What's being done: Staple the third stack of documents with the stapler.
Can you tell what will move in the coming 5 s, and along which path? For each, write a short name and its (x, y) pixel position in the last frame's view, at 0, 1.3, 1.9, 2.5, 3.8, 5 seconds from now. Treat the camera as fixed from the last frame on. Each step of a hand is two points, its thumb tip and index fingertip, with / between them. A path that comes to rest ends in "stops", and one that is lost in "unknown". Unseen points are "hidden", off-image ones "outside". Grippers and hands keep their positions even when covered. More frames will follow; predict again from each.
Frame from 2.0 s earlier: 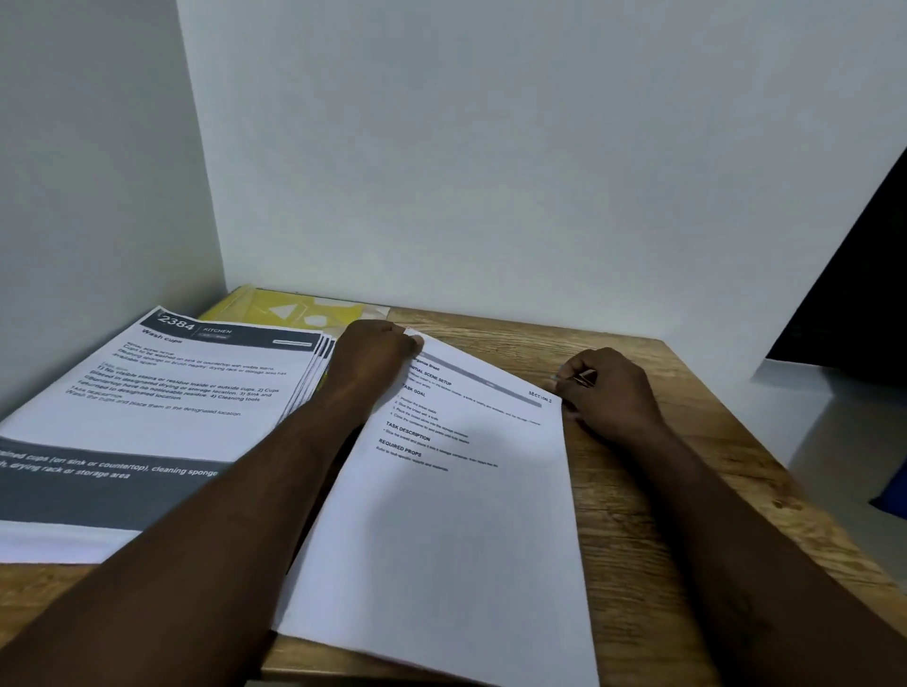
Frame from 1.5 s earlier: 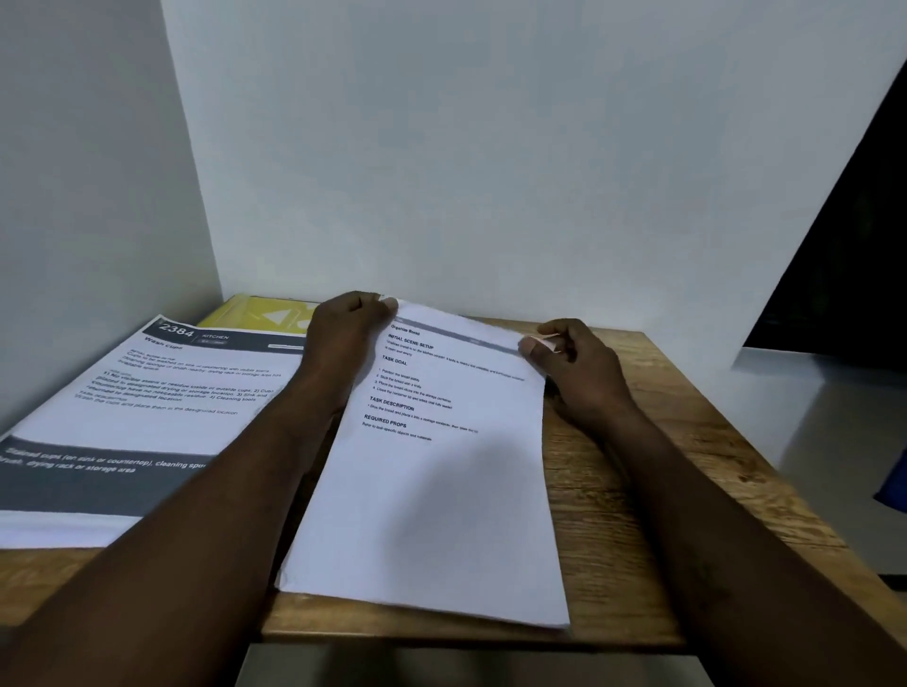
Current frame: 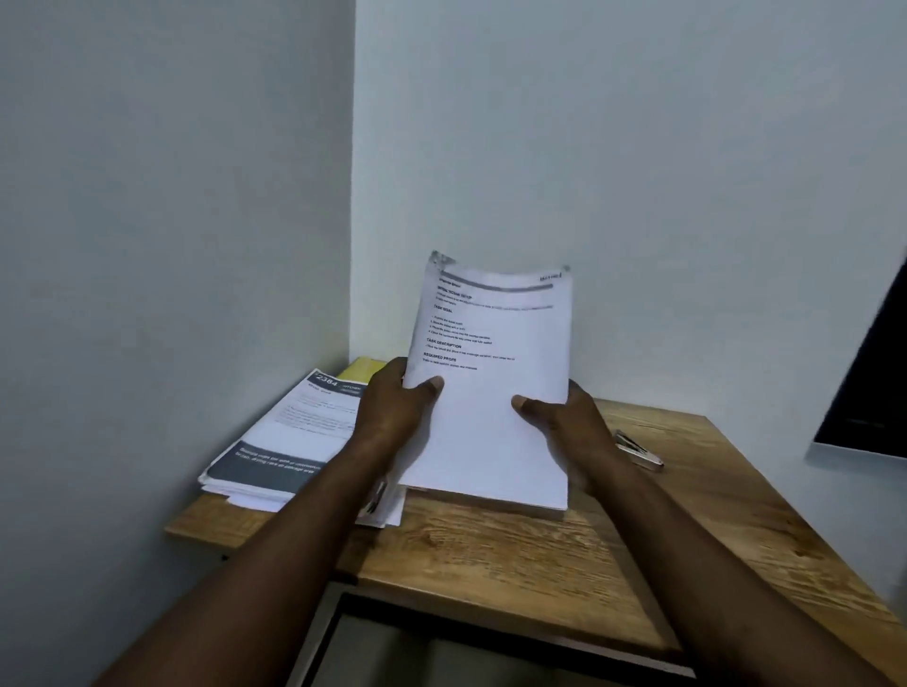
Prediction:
stapled white document: (492, 385) (356, 450) hidden hidden hidden hidden
stack of stapled documents: (300, 442) (300, 442) (373, 467) (383, 469) (518, 351) (558, 381)
left hand: (435, 376)/(431, 371) (300, 421)/(287, 409) (309, 427)/(303, 420) (349, 442)/(315, 429) (474, 329)/(474, 316) (523, 372)/(524, 378)
right hand: (512, 401)/(524, 380) (396, 431)/(419, 442) (404, 454)/(419, 441) (412, 438)/(438, 438) (554, 358)/(552, 348) (598, 388)/(595, 377)

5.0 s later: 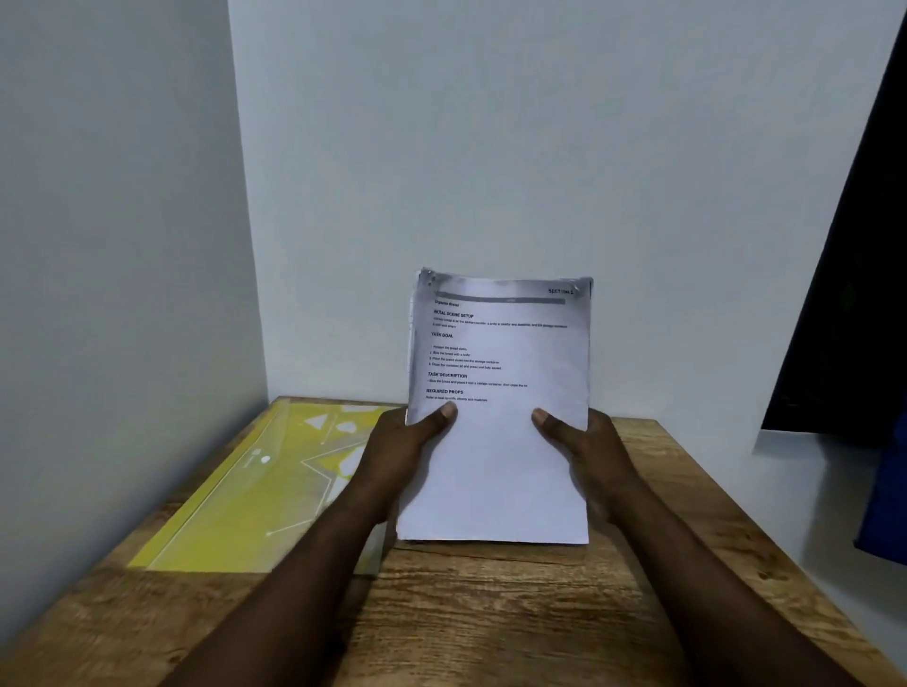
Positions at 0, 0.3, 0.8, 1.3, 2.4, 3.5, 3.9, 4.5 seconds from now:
stack of stapled documents: (496, 408) (486, 480) (482, 449) (493, 363) (478, 408) (481, 454) stops
left hand: (451, 408)/(454, 413) (447, 464)/(451, 456) (436, 433)/(461, 432) (445, 401)/(444, 367) (437, 414)/(445, 398) (441, 442)/(449, 435) (442, 443)/(447, 430) (446, 453)/(453, 432)
right hand: (537, 417)/(533, 403) (517, 465)/(509, 457) (520, 441)/(512, 437) (532, 384)/(540, 358) (513, 420)/(513, 404) (513, 439)/(508, 435) (513, 438)/(508, 435) (514, 448)/(503, 443)

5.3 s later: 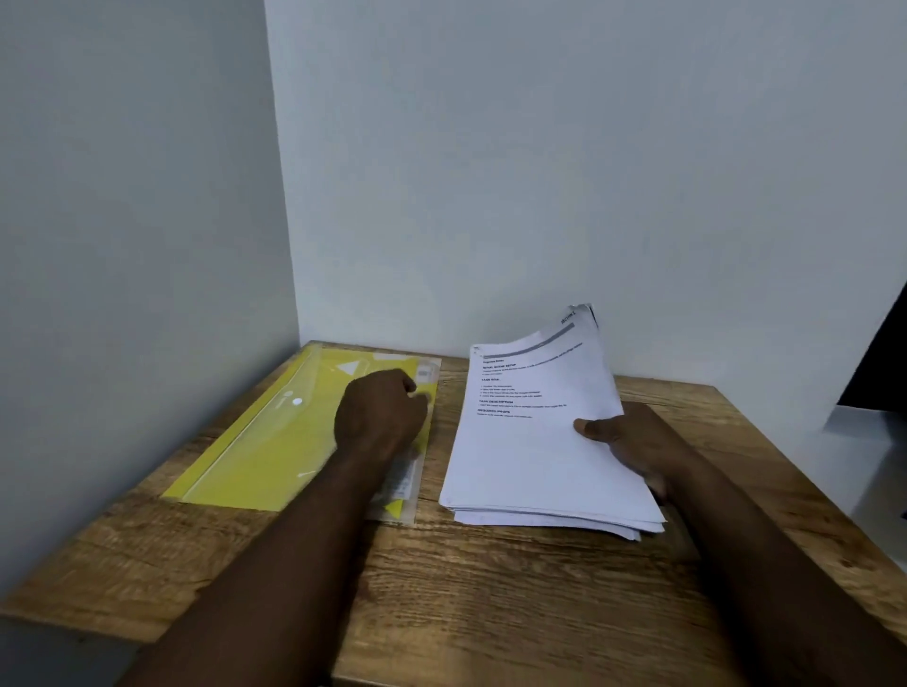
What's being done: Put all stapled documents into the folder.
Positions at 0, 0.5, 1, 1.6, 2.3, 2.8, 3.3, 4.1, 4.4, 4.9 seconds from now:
stack of stapled documents: (546, 429) (545, 429) (553, 426) (552, 415) (569, 423) stops
yellow plastic folder: (319, 432) (327, 430) (365, 447) (376, 456) (391, 486) (354, 464) (357, 463) (348, 459) stops
left hand: (426, 390)/(409, 388) (414, 419)/(404, 422) (379, 426)/(383, 401) (377, 473)/(370, 441) (377, 432)/(372, 433) (447, 427)/(431, 439) (464, 452)/(433, 410) (447, 456)/(400, 441) (451, 456)/(408, 450) (431, 427)/(434, 431)
right hand: (576, 427)/(573, 420) (575, 425)/(574, 418) (583, 423)/(585, 419) (584, 412)/(583, 407) (602, 415)/(595, 407) (596, 418)/(589, 410) stops

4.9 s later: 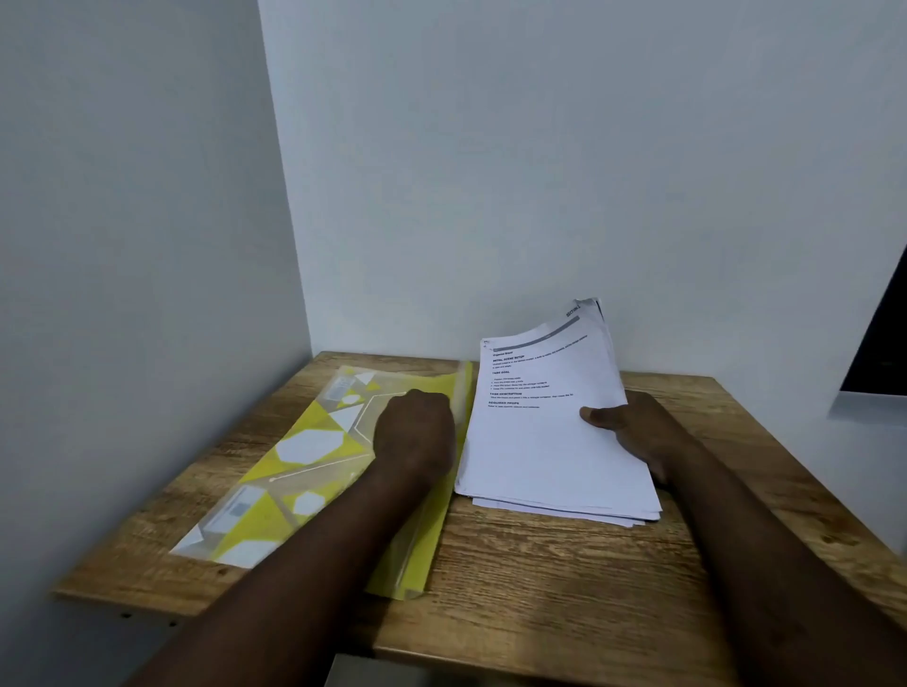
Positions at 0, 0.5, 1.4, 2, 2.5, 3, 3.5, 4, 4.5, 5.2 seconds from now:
stack of stapled documents: (556, 422) (619, 359) (562, 364) (567, 352) (562, 368) (560, 395) (576, 423) (565, 434) (573, 440) (577, 442)
left hand: (427, 426)/(431, 430) (495, 410)/(464, 459) (499, 406)/(502, 406) (502, 413)/(502, 398) (503, 423)/(502, 405) (460, 460)/(446, 445) (440, 481)/(455, 463) (455, 463)/(431, 432) (422, 451)/(431, 442) (445, 461)/(409, 471)
right hand: (581, 417)/(579, 409) (641, 367)/(645, 357) (592, 372)/(592, 352) (605, 364)/(596, 343) (588, 378)/(587, 360) (587, 397)/(584, 388) (602, 425)/(605, 422) (592, 436)/(596, 438) (599, 442)/(607, 443) (602, 443)/(617, 448)

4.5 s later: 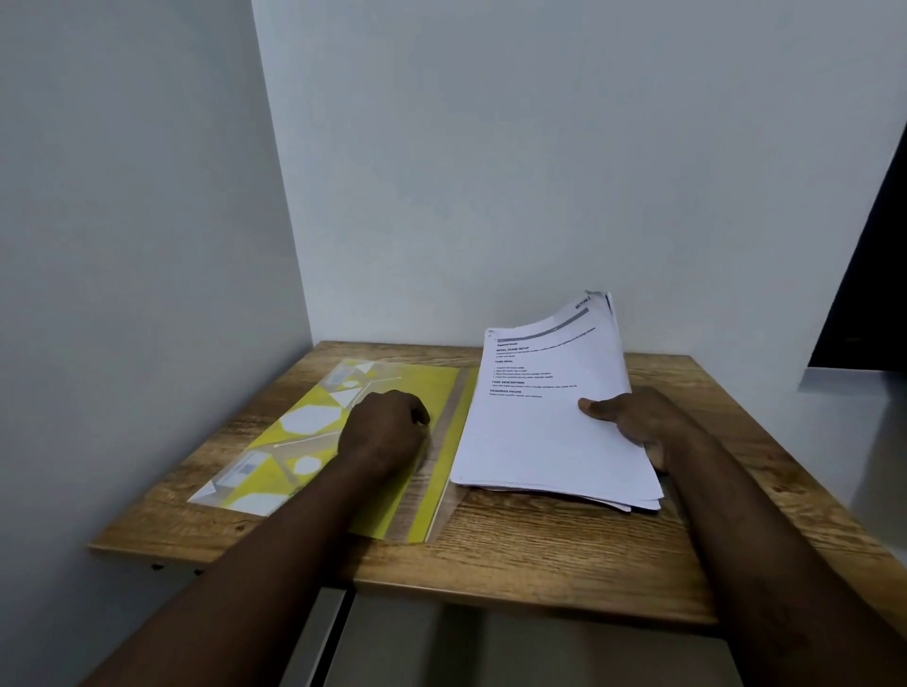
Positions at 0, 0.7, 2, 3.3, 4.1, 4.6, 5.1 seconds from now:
stack of stapled documents: (553, 408) (556, 409) (562, 401) (524, 425) (503, 430) (499, 442) (510, 458)
yellow plastic folder: (340, 439) (339, 441) (342, 434) (343, 444) (347, 446) (360, 445) (407, 436)
left hand: (416, 422)/(425, 415) (437, 430)/(405, 440) (407, 418)/(426, 406) (435, 455)/(429, 427) (422, 439)/(450, 425) (440, 439)/(442, 434) (478, 414)/(488, 391)
right hand: (576, 408)/(584, 411) (578, 410)/(592, 413) (581, 398)/(591, 402) (553, 423)/(548, 422) (532, 426)/(527, 424) (512, 430)/(504, 427) (494, 396)/(479, 413)

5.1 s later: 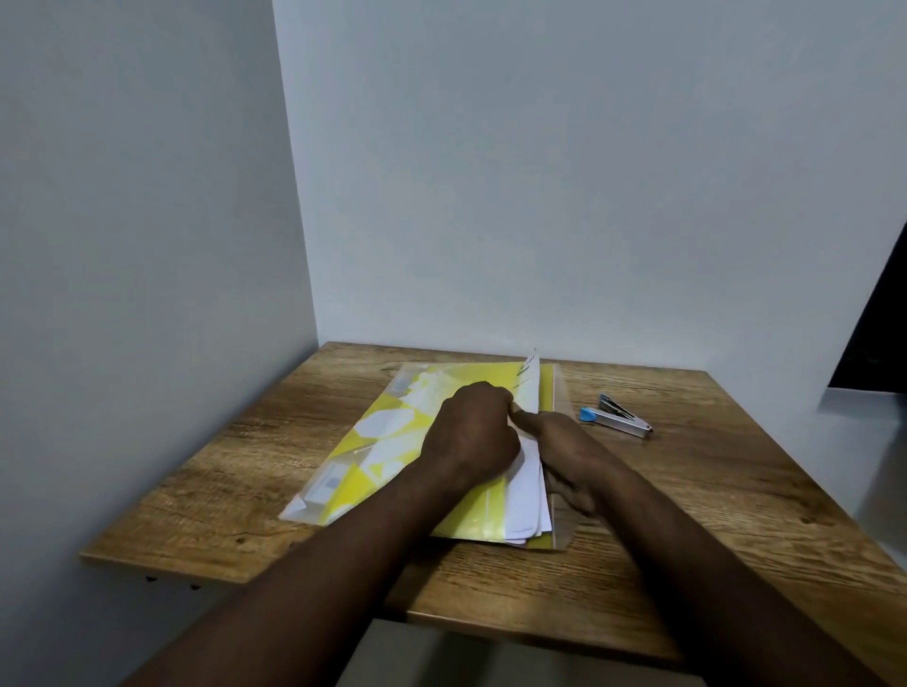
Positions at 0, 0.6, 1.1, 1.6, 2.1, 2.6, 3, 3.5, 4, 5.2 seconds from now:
stack of stapled documents: (524, 475) (417, 454) (439, 458) (427, 465) (430, 457) (447, 448) (448, 444) (448, 438) (450, 437) (479, 462)
yellow plastic folder: (418, 448) (424, 454) (446, 458) (436, 465) (437, 458) (452, 450) (455, 450) (455, 442) (464, 446) (479, 457)
left hand: (493, 427)/(503, 403) (503, 435)/(511, 408) (393, 446)/(365, 441) (360, 427)/(356, 412) (377, 431)/(366, 415) (396, 444)/(373, 411) (421, 413)/(387, 385) (423, 429)/(399, 377) (430, 427)/(405, 385) (527, 480)/(476, 476)
right hand: (509, 409)/(493, 425) (524, 440)/(502, 429) (504, 436)/(510, 428) (516, 473)/(505, 466) (509, 442)/(500, 454) (536, 431)/(539, 403) (523, 428)/(522, 407) (512, 407)/(503, 394) (561, 413)/(580, 404) (547, 418)/(522, 410)

